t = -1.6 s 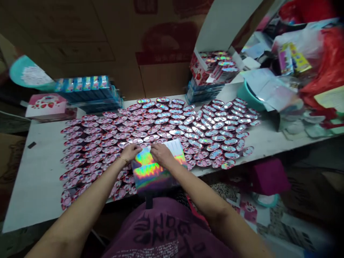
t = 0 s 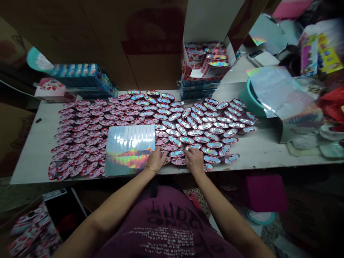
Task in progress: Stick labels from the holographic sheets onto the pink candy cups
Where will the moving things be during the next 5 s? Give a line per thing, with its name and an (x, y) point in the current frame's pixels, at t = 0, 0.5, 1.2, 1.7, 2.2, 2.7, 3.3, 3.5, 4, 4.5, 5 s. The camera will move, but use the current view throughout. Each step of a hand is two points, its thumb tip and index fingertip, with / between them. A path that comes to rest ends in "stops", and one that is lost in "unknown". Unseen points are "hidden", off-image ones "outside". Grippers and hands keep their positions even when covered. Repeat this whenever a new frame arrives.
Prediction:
holographic label strip: hidden hidden (116, 138) (163, 157) (179, 160) stops
holographic label strip: hidden hidden hidden hidden hidden hidden hidden hidden (112, 130) (154, 154) (194, 163)
left hand: (164, 153)/(162, 150) (109, 136)/(104, 127) (109, 136)/(113, 130) (159, 160)/(162, 154) (175, 161)/(175, 162) (175, 160)/(173, 156) (112, 136)/(108, 129) (108, 137)/(106, 129) (113, 141)/(111, 132) (149, 158)/(150, 160) (186, 165)/(186, 162)
right hand: (186, 154)/(183, 150) (140, 138)/(135, 135) (118, 135)/(118, 137) (167, 157)/(167, 160) (184, 162)/(184, 163) (186, 160)/(186, 161) (171, 156)/(167, 150) (126, 135)/(124, 131) (114, 132)/(113, 133) (159, 152)/(160, 152) (201, 164)/(200, 163)

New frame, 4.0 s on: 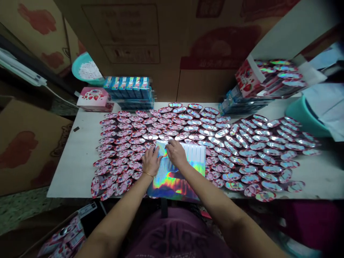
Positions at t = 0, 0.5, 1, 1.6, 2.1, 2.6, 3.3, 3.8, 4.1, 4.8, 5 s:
holographic label sheet: (176, 171) (177, 169) (177, 169) (177, 169) (177, 169) (178, 169) (176, 170) (173, 168) (180, 171) (161, 164) (161, 164)
holographic label strip: (165, 145) (224, 180) (270, 194) (260, 189) (259, 188) (259, 188) hidden hidden hidden hidden hidden
holographic label strip: hidden hidden hidden hidden hidden hidden hidden (163, 136) (167, 136) (192, 155) (206, 156)
left hand: (162, 156)/(159, 147) (219, 185)/(214, 184) (262, 196)/(255, 191) (254, 190)/(250, 197) (254, 193)/(246, 194) (212, 173)/(206, 168) (166, 143)/(165, 142) (166, 138)/(163, 136) (166, 139)/(164, 135) (181, 147)/(181, 146) (206, 156)/(201, 156)
right hand: (168, 149)/(166, 149) (236, 179)/(231, 178) (284, 198)/(278, 195) (271, 187)/(264, 185) (271, 187)/(268, 186) (264, 204)/(254, 191) (167, 144)/(166, 138) (165, 143)/(163, 139) (168, 143)/(165, 138) (201, 154)/(199, 154) (216, 157)/(213, 157)

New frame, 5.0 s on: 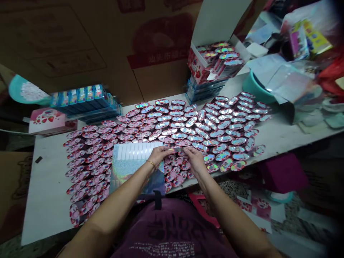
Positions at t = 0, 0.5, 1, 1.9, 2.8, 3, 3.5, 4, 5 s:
holographic label strip: (178, 149) (185, 142) (184, 143) (182, 140) stops
holographic label strip: hidden hidden hidden (118, 148) (114, 156) (130, 154) (181, 153) (187, 154) (186, 152)
left hand: (175, 151)/(174, 151) (181, 140)/(180, 144) (180, 142)/(178, 139) (116, 153)/(116, 153) (113, 153)/(113, 153) (117, 150)/(118, 147) (177, 155)/(175, 151) (182, 154)/(182, 157) (116, 163)/(114, 164)
right hand: (185, 148)/(184, 148) (192, 142)/(191, 142) (191, 142)/(192, 141) (120, 149)/(118, 146) (118, 154)/(116, 155) (138, 154)/(138, 154) (189, 154)/(189, 154) (195, 151)/(195, 152) (166, 165)/(167, 165)

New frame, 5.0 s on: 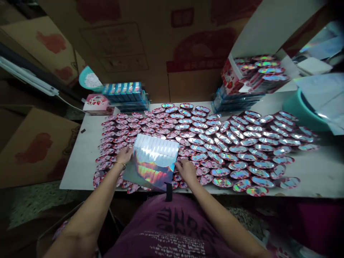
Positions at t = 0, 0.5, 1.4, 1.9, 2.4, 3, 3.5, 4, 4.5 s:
holographic label sheet: (152, 162) (147, 165) (147, 155) (139, 169) (135, 177) (146, 160) (142, 162) stops
holographic label strip: hidden hidden hidden hidden hidden (167, 147) (176, 142) (186, 135) (187, 132)
left hand: (136, 148)/(134, 149) (128, 146)/(128, 136) (109, 160)/(113, 151) (115, 171)/(122, 167) (125, 159)/(123, 162) (164, 148)/(162, 151) (168, 143)/(171, 142) (182, 136)/(182, 136) (181, 134)/(181, 136)
right hand: (177, 162)/(178, 163) (176, 152)/(179, 145) (186, 151)/(186, 139) (158, 167)/(156, 167) (179, 162)/(177, 165) (170, 152)/(166, 149) (183, 144)/(183, 146) (190, 136)/(191, 138) (194, 132)/(194, 134)

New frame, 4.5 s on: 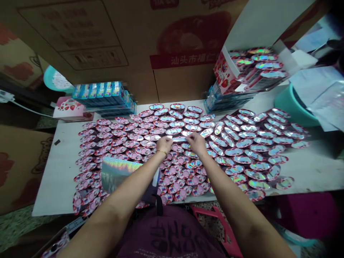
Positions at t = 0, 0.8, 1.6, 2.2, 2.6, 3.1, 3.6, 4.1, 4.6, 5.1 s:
holographic label sheet: (130, 178) (131, 182) (133, 182) (131, 186) (131, 186) (131, 186) (130, 190) (132, 189) (136, 191) (136, 191)
holographic label strip: (180, 139) (189, 147) (189, 147) (189, 147) (189, 147) hidden hidden hidden hidden hidden
holographic label strip: hidden hidden (150, 164) (164, 155) (175, 150) stops
holographic label strip: hidden hidden hidden hidden hidden hidden (139, 168) (147, 179) (167, 166) (169, 157)
right hand: (187, 138)/(187, 140) (152, 165)/(150, 162) (156, 171)/(152, 166) (172, 154)/(171, 156) (182, 150)/(181, 151) (183, 149)/(185, 148) (144, 171)/(142, 167) (151, 175)/(150, 176) (174, 165)/(173, 167) (175, 154)/(175, 155)

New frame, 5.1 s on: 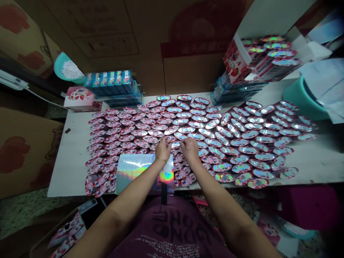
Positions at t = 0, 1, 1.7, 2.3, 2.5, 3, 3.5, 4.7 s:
holographic label sheet: (145, 174) (140, 174) (139, 174) (135, 176) (135, 176) (135, 176) (135, 176) (140, 175)
holographic label strip: hidden hidden (144, 163) (157, 144) (161, 143) (162, 141) (166, 139) (162, 139)
left hand: (170, 144)/(169, 139) (140, 157)/(138, 160) (140, 156)/(140, 158) (157, 139)/(157, 140) (161, 142)/(160, 143) (162, 141)/(159, 145) (163, 139)/(162, 140) (141, 153)/(142, 152)
right hand: (181, 142)/(181, 144) (155, 154)/(151, 152) (152, 158)/(151, 160) (166, 142)/(166, 143) (168, 141)/(168, 143) (170, 139)/(170, 141) (174, 137)/(175, 138) (153, 150)/(152, 152)

